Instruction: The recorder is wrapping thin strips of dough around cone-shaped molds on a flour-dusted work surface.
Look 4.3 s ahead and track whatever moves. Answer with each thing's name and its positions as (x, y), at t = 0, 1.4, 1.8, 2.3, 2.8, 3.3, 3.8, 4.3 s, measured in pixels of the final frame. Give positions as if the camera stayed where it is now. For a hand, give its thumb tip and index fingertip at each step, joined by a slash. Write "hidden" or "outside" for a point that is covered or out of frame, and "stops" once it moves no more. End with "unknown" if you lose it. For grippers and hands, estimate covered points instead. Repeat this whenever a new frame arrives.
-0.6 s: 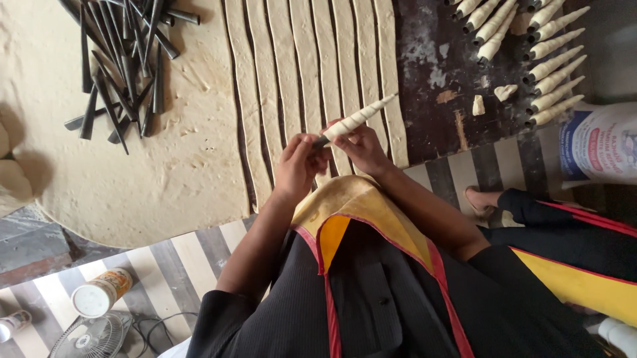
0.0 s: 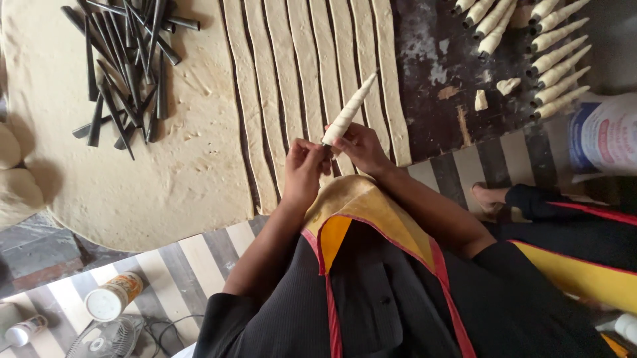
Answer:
dough-wrapped cone mold: (348, 111) (356, 110) (351, 103) (351, 108) (357, 100) (411, 40) outside hidden
long dough strip: (390, 80) (390, 80) (390, 80) (390, 80) (390, 80) (390, 80) (390, 80) outside
left hand: (318, 147)/(317, 149) (316, 145)/(314, 144) (324, 143)/(313, 141) (323, 145)/(317, 144) (345, 127)/(334, 107) (390, 69)/(383, 57) (402, 4)/outside (330, 125)/(330, 119)
right hand: (335, 140)/(329, 130) (334, 142)/(324, 136) (334, 138)/(323, 133) (334, 140)/(327, 130) (337, 140)/(332, 128) (379, 90)/(377, 76) (421, 31)/(419, 23) outside

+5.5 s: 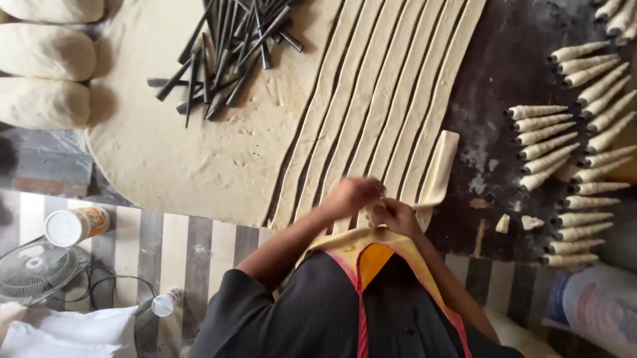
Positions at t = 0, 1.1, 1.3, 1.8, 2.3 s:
long dough strip: (439, 171) (408, 162) (406, 162) (419, 157) (426, 151)
black metal cone mold: hidden (381, 154) (375, 192) (427, 197) (413, 202)
left hand: (379, 196)/(381, 190) (376, 179)/(384, 161) (377, 174)/(377, 175) (406, 204)/(412, 193) (402, 206)/(404, 198)
right hand: (377, 210)/(374, 204) (408, 192)/(400, 188) (415, 194)/(407, 190) (431, 194)/(426, 190) (439, 199)/(432, 193)

